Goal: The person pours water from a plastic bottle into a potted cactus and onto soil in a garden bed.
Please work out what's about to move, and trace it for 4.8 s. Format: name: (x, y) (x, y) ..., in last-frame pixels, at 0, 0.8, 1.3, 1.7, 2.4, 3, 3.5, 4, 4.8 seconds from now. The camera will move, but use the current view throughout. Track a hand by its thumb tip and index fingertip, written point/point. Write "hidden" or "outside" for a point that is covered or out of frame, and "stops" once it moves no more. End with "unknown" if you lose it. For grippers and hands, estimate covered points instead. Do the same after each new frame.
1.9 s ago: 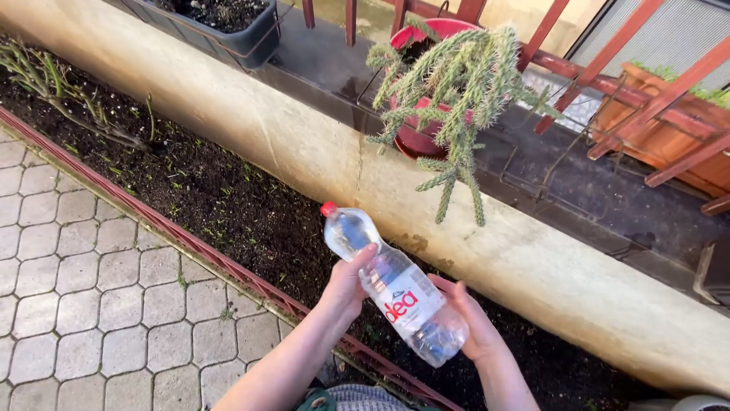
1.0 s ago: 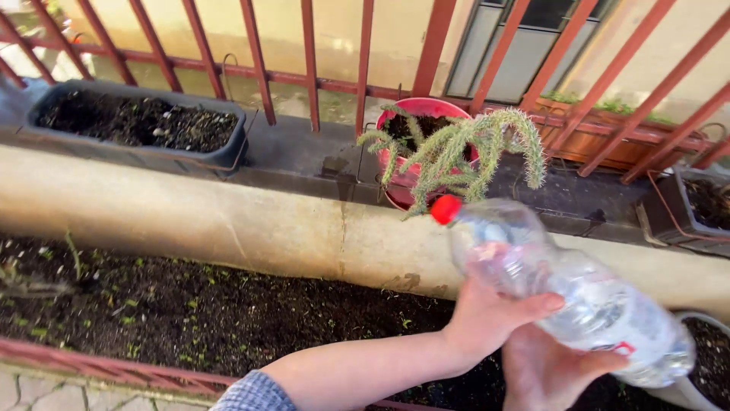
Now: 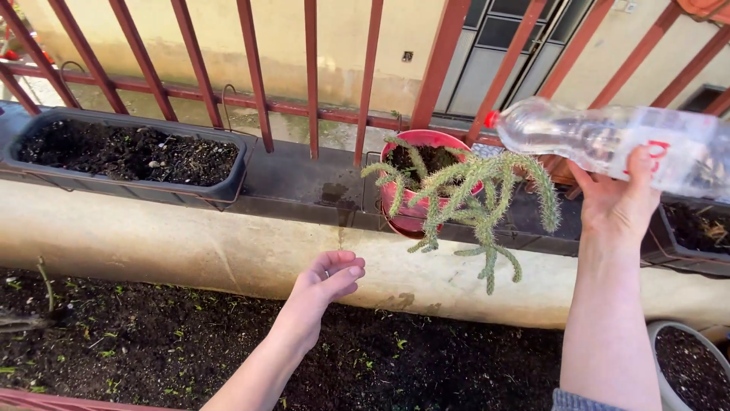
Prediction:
clear plastic water bottle with red cap: (622, 143) (502, 60) (503, 51) (497, 57) (480, 62) (520, 64) (515, 60) (527, 62) (509, 58)
left hand: (359, 271)/(356, 260) (342, 271)/(343, 268) (478, 145)/(435, 76) (471, 120)/(442, 74) (465, 128)/(433, 73) (499, 130)/(478, 70) (486, 125)/(468, 67) (502, 125)/(480, 71) (486, 126)/(462, 77)
right hand: (634, 149)/(650, 135) (489, 73)/(512, 44) (491, 51)/(512, 52) (512, 53)/(520, 57) (621, 65)/(631, 50) (499, 106)/(520, 70) (506, 92)/(512, 64) (515, 91)/(530, 59) (502, 93)/(511, 62)

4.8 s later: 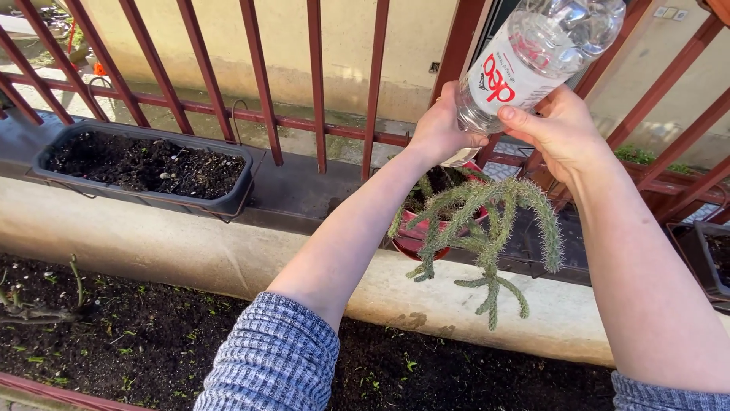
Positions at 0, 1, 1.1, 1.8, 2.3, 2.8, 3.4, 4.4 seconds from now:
clear plastic water bottle with red cap: (511, 73) (504, 86) (504, 81) (517, 84) (512, 85) (485, 85) (507, 83) (515, 82)
left hand: (487, 144)/(463, 92) (475, 148)/(456, 83) (482, 146)/(458, 85) (506, 135)/(481, 85) (487, 143)/(468, 92) (459, 143)/(442, 93) (485, 141)/(465, 86) (504, 135)/(478, 79)
right hand: (499, 110)/(512, 77) (499, 118)/(516, 90) (507, 116)/(525, 89) (565, 167)/(569, 153) (559, 177)/(562, 165) (538, 185)/(542, 176) (564, 201)/(567, 191) (583, 212)/(586, 201)

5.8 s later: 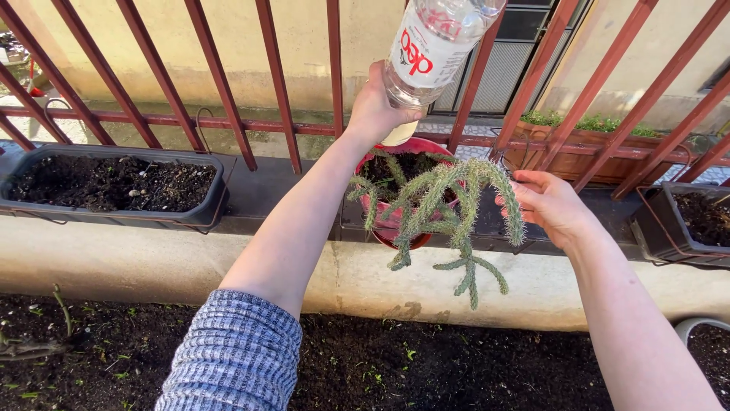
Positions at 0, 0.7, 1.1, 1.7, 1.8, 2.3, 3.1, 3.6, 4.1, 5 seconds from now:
clear plastic water bottle with red cap: (424, 59) (471, 69) (476, 65) (465, 72) (463, 71) (440, 69) (455, 61) (449, 58) (436, 61) (414, 63)
left hand: (421, 115)/(391, 65) (460, 123)/(437, 73) (472, 119)/(446, 73) (442, 126)/(420, 69) (438, 127)/(419, 72) (421, 128)/(398, 81) (455, 121)/(427, 81) (455, 114)/(422, 73) (438, 114)/(406, 73) (430, 117)/(388, 79)
right hand: (511, 187)/(513, 176) (540, 207)/(545, 197) (549, 209)/(555, 199) (530, 209)/(534, 199) (525, 207)/(529, 198) (517, 206)/(521, 196) (532, 211)/(536, 202) (549, 219)/(551, 211) (549, 223)/(551, 212) (482, 222)/(482, 211)

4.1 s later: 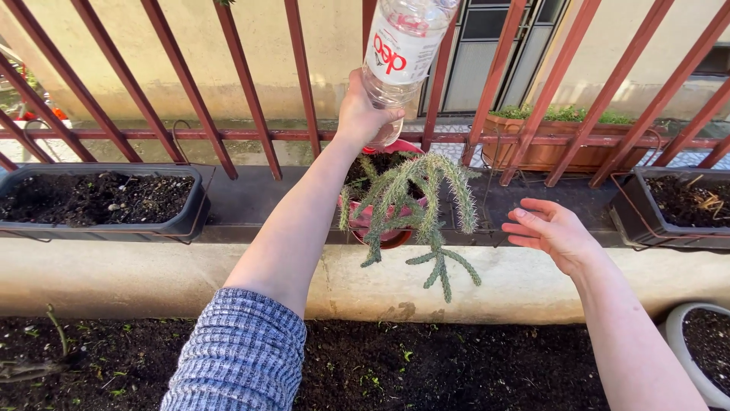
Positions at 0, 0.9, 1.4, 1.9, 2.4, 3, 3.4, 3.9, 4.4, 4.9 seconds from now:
clear plastic water bottle with red cap: (397, 62) (376, 64) (394, 60) (410, 52) (398, 55) (398, 70) (395, 55) (421, 56) stops
left hand: (404, 112)/(370, 74) (396, 116)/(353, 81) (401, 119)/(366, 77) (410, 113)/(380, 67) (402, 114)/(375, 70) (386, 138)/(366, 86) (398, 115)/(373, 75) (421, 115)/(396, 75) stops
right hand: (515, 212)/(520, 202) (461, 218)/(462, 207) (451, 209)/(461, 207) (467, 225)/(470, 219) (480, 232)/(480, 228) (482, 232)/(482, 227) (482, 227)/(478, 226) (475, 235)/(481, 231) (472, 231)/(474, 227) (470, 229)/(472, 224)

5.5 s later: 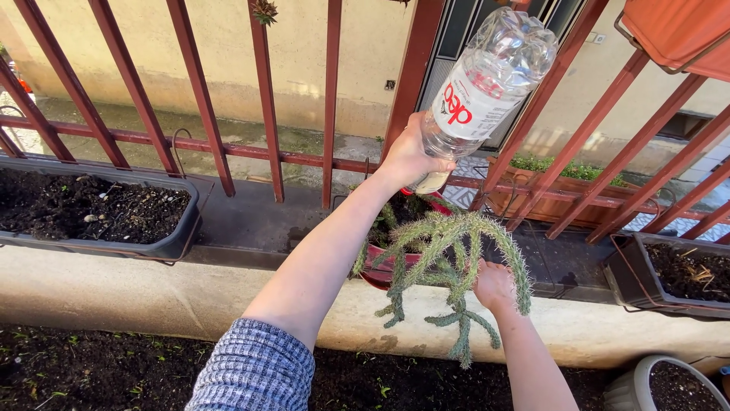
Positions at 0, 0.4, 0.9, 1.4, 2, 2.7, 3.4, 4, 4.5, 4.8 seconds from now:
clear plastic water bottle with red cap: (470, 106) (461, 106) (448, 104) (450, 110) (450, 109) (454, 103) (466, 99) (474, 109) (461, 108) (459, 112)
left hand: (461, 169)/(434, 117) (448, 167)/(422, 113) (441, 167)/(413, 114) (434, 172)/(408, 121) (433, 175)/(408, 125) (446, 165)/(417, 113) (464, 162)/(432, 112) (458, 168)/(434, 115) (442, 168)/(420, 112) (434, 173)/(415, 114)

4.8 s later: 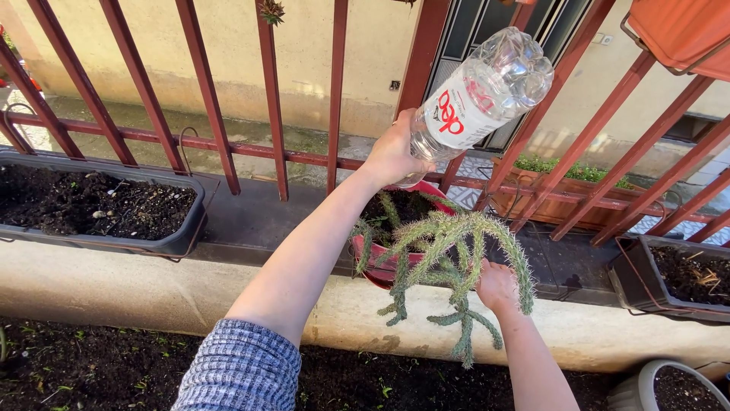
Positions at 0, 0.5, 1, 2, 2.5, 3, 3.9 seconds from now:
left hand: (439, 172)/(420, 113) (429, 177)/(409, 119) (457, 179)/(434, 124) (453, 167)/(428, 113) (472, 166)/(443, 118) (452, 168)/(430, 112) (465, 176)/(441, 126)
right hand: (483, 280)/(482, 271) (477, 274)/(479, 269) (474, 273)/(479, 270) (473, 271)/(475, 264) (472, 271)/(474, 265) (472, 270)/(473, 262) (464, 266)/(470, 260)

